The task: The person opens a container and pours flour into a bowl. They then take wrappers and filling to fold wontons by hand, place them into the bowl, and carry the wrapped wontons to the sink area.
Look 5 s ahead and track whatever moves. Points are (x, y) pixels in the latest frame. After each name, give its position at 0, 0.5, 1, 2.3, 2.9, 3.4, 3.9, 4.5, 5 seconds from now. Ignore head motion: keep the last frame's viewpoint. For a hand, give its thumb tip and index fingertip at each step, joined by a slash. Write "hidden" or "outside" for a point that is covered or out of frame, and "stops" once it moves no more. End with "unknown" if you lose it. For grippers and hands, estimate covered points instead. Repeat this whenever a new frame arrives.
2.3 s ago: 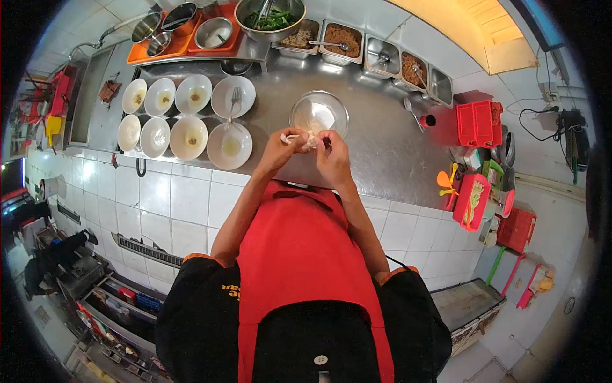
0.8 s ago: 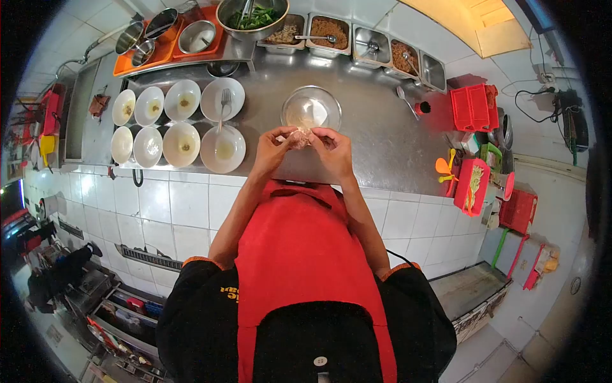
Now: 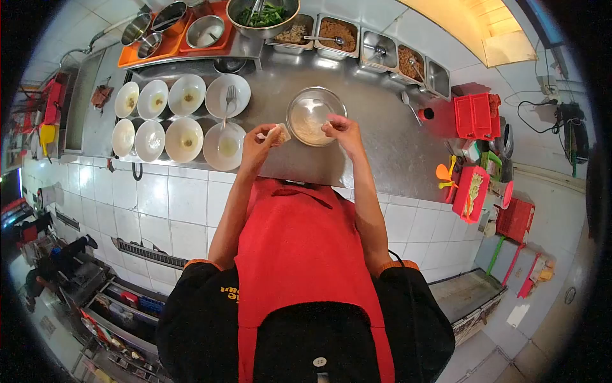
raw bone-in chicken piece: (278, 134) (274, 137) (287, 134) (287, 131) (286, 131) (291, 136) (298, 138) (294, 144) (289, 140)
clump of torn chicken meat: (327, 127) (320, 121) hidden hidden (301, 135) (319, 134) (314, 131) (321, 128) (312, 124)
left hand: (279, 127)/(279, 125) (275, 129)/(275, 128) (287, 130)/(288, 125) (283, 126)/(281, 121) (286, 127)/(282, 119) (299, 139)/(295, 124) (294, 136)/(297, 128) (294, 142)/(296, 134) (286, 134)/(286, 126)
right hand: (325, 123)/(327, 116) (313, 122)/(314, 115) (301, 132)/(298, 128) (302, 130)/(299, 126) (303, 131)/(300, 129) (304, 135)/(304, 128) (312, 126)/(310, 128) (321, 128)/(316, 120) (307, 122)/(313, 120)

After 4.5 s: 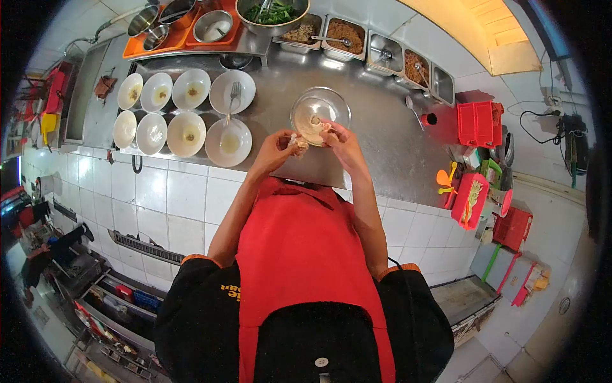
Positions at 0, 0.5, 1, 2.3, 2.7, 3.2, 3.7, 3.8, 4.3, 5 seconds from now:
raw bone-in chicken piece: (297, 144) (293, 139) (291, 132) (297, 126) (300, 129) (296, 131) (293, 133) (292, 133) (278, 132) (281, 141)
clump of torn chicken meat: (325, 128) (316, 124) (317, 130) hidden hidden (320, 141) (324, 136) (325, 135) stops
left hand: (298, 141)/(300, 133) (290, 133)/(290, 125) (286, 127)/(287, 124) (284, 122)/(296, 124) (288, 124)/(300, 126) (295, 126)/(294, 124) (293, 123)/(282, 123) (292, 123)/(281, 124) (274, 120)/(267, 121) (280, 129)/(276, 130)
right hand: (326, 128)/(321, 120) (311, 121)/(317, 121) (301, 128)/(303, 118) (306, 133)/(302, 126) (307, 135)/(308, 127) (309, 136)/(309, 130) (309, 139)/(308, 134) (308, 140)/(308, 134) (327, 127)/(325, 126) (328, 124)/(322, 122)

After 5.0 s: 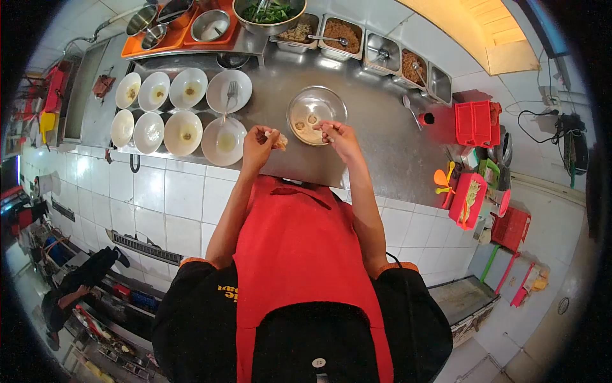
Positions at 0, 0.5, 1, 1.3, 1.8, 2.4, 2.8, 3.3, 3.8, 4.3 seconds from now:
raw bone-in chicken piece: (277, 140) (288, 146) (283, 144) (283, 142) (287, 134) (287, 129) (288, 133) (289, 137) (283, 138) (287, 134)
clump of torn chicken meat: (323, 130) (322, 139) (324, 128) (317, 129) (306, 141) (312, 137) (317, 134) (312, 134) (326, 123) (315, 136)
left hand: (276, 128)/(272, 129) (289, 135)/(287, 133) (284, 133)/(282, 133) (280, 131)/(279, 131) (281, 125)/(284, 129) (276, 119)/(281, 120) (285, 124)/(287, 122) (293, 128)/(292, 124) (277, 123)/(282, 124) (284, 124)/(287, 123)
right hand: (324, 123)/(318, 121) (325, 128)/(315, 124) (319, 129)/(324, 122) (314, 129)/(317, 119) (293, 135)/(297, 128) (315, 122)/(310, 121) (306, 129)/(307, 115) (312, 124)/(308, 120) (322, 118)/(322, 122) (299, 133)/(305, 128)

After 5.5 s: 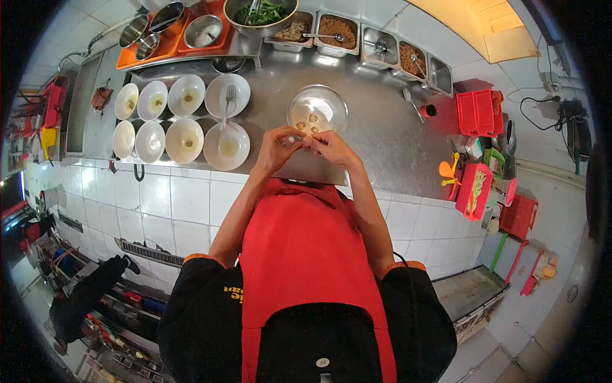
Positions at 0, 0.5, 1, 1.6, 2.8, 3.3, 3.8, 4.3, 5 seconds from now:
steel bowl of flour: (318, 112) (318, 112) (318, 112) (318, 112) (318, 112) (318, 112) (304, 142) (240, 228) (150, 270)
raw bone-in chicken piece: (296, 140) (287, 142) (270, 143) (279, 138) (293, 151) (297, 150) (291, 180) (265, 257) hidden
clump of torn chicken meat: (313, 143) (305, 141) (315, 116) (325, 122) (308, 123) (310, 118) (289, 148) (247, 242) (163, 274)
left hand: (303, 143)/(303, 131) (299, 144)/(295, 134) (285, 139)/(280, 134) (290, 133)/(284, 129) (302, 129)/(293, 126) (298, 127)/(293, 123) (286, 160)/(285, 165) (245, 249)/(250, 248) (159, 284)/(164, 281)
right hand: (306, 137)/(304, 144) (302, 136)/(302, 141) (310, 112)/(311, 108) (322, 115)/(317, 112) (310, 126)/(314, 114) (303, 130)/(308, 112) (288, 155)/(284, 137) (251, 242)/(237, 236) (165, 279)/(160, 273)

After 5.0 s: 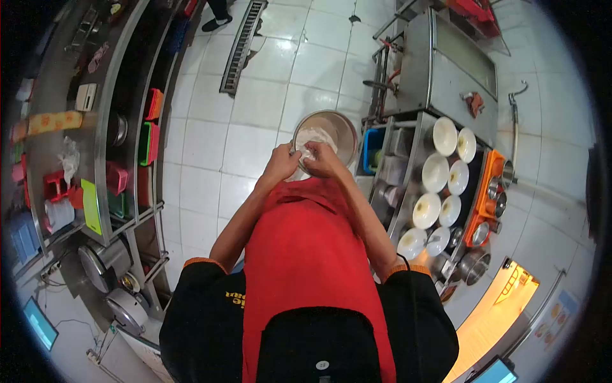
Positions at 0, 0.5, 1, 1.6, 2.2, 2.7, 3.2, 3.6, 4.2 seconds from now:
steel bowl of flour: (325, 142) (337, 24) outside outside outside hidden outside outside hidden
clump of torn chicken meat: (308, 152) (325, 36) outside outside outside outside outside outside outside
left hand: (299, 148)/(297, 149) (315, 28)/(312, 32) outside outside outside outside outside outside outside
right hand: (304, 157)/(306, 143) (324, 34)/(325, 32) outside outside outside unknown

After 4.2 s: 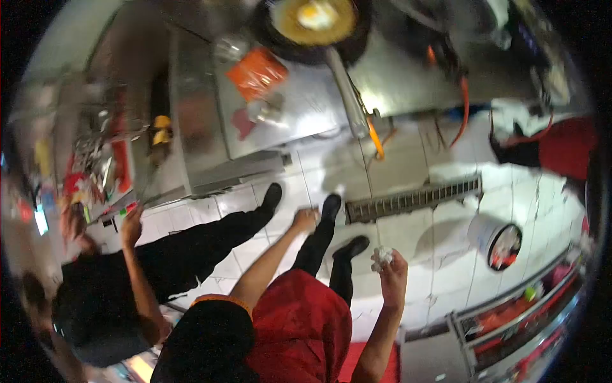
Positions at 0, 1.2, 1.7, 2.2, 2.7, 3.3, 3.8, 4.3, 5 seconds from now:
raw bone-in chicken piece: (314, 216) (139, 248) hidden hidden hidden hidden hidden hidden hidden
clump of torn chicken meat: (383, 258) (307, 275) (284, 241) (284, 237) (276, 237) (271, 237) (267, 242) (279, 245) (151, 140)
wire fryer basket with red handle: (93, 167) (93, 167) (93, 167) (73, 149) (94, 156) (104, 175) (104, 135) (117, 116) (119, 123)
left hand: (317, 208)/(315, 211) (116, 229)/(128, 219) (72, 200)/(87, 209) (98, 227)/(99, 233) (125, 251)/(123, 255) (136, 269)/(133, 273) (125, 212)/(126, 216) (136, 184)/(137, 188) (138, 189)/(139, 194)
right hand: (382, 257)/(384, 246) (301, 273)/(299, 257) (280, 241)/(276, 222) (281, 235)/(276, 214) (272, 233)/(268, 215) (266, 232)/(261, 215) (263, 238)/(257, 221) (275, 243)/(272, 223) (151, 142)/(146, 132)

